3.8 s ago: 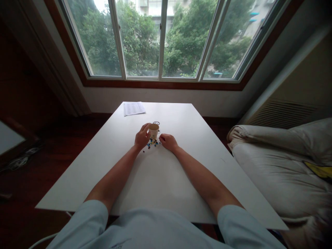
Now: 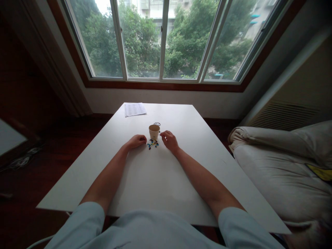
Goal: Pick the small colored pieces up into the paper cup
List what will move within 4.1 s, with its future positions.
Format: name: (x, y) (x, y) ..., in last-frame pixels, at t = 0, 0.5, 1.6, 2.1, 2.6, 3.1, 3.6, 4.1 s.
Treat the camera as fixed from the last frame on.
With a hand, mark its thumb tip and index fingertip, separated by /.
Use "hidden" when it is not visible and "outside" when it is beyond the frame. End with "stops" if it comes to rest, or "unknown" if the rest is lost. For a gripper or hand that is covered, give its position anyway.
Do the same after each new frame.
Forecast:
left hand: (146, 142)/(147, 143) (144, 144)/(148, 143) (151, 149)/(152, 142) (151, 145)/(152, 142) (152, 144)/(152, 143) (153, 144)/(155, 142) stops
right hand: (163, 136)/(160, 136) (159, 138)/(157, 129) (156, 147)/(158, 142) (157, 145)/(157, 143) stops

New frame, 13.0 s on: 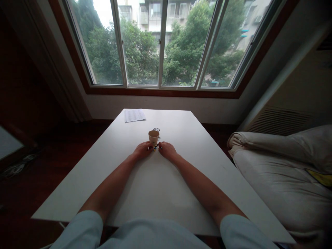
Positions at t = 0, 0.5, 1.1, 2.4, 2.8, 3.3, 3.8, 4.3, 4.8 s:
right hand: (160, 148)/(160, 147) (161, 147)/(159, 148) (161, 147)/(161, 146) (160, 147)/(161, 145) (161, 146)/(160, 146) (161, 146)/(161, 146) (161, 145)/(160, 145) (160, 146)/(158, 147) (160, 144)/(156, 141)

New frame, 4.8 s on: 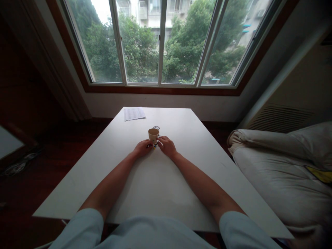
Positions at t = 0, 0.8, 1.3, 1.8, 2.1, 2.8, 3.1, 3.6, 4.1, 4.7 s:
left hand: (152, 147)/(153, 146) (152, 147)/(153, 146) (153, 146)/(154, 146) (148, 141)/(148, 143) (149, 142)/(149, 142) (150, 145)/(152, 144) stops
right hand: (160, 143)/(156, 139) (158, 141)/(157, 132) (157, 142)/(156, 132) (156, 143)/(154, 133) (160, 140)/(159, 132) (165, 141)/(162, 138) (162, 143)/(159, 142) (160, 144)/(160, 144) (159, 145)/(160, 146) (158, 146)/(159, 146)

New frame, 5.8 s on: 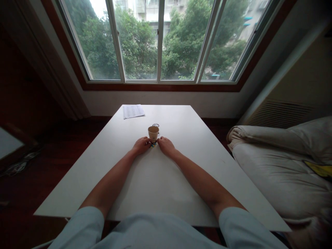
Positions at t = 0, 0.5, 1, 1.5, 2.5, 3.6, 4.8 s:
small dark piece: (157, 140) (158, 139) (160, 134) (158, 132) (153, 126) hidden hidden
right hand: (160, 143)/(158, 143) (160, 143)/(158, 143) (164, 138)/(160, 137) (161, 134)/(158, 134) (156, 127)/(154, 128) (159, 144)/(156, 143) (159, 143)/(155, 142)

